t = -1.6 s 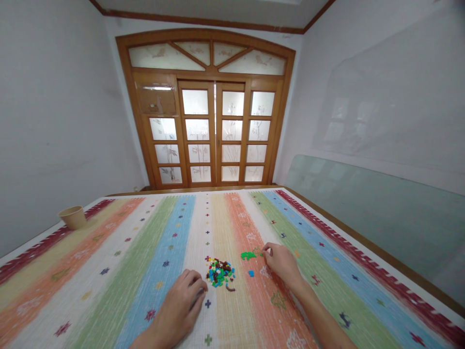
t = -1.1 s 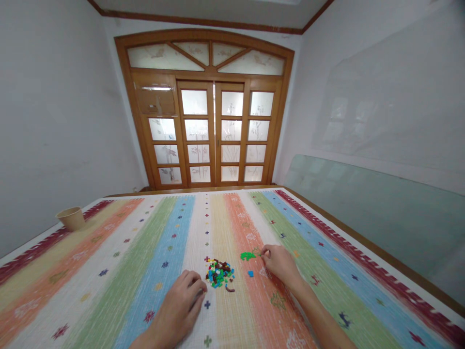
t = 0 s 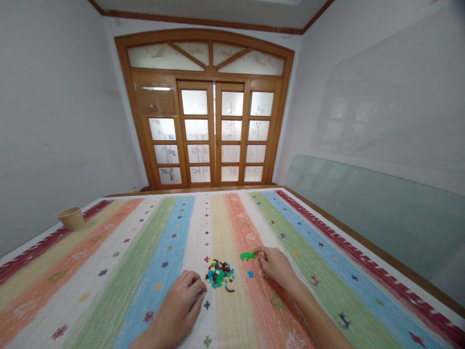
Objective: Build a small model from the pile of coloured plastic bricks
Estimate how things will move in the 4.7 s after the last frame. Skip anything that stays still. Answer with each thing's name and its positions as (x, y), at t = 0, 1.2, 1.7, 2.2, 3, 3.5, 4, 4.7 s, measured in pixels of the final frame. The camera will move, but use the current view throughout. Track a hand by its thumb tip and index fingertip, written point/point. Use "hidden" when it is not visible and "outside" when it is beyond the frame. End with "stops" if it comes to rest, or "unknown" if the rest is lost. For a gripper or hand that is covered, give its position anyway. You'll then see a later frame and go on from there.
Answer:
small green brick: hidden hidden hidden hidden hidden (228, 279) (229, 277) (238, 263)
right hand: (261, 256)/(253, 254) (250, 260)/(243, 258) (236, 277)/(230, 278) (232, 282)/(228, 286) (230, 287)/(227, 287) (231, 288)/(227, 287) (233, 285)/(227, 283) (241, 264)/(237, 265)

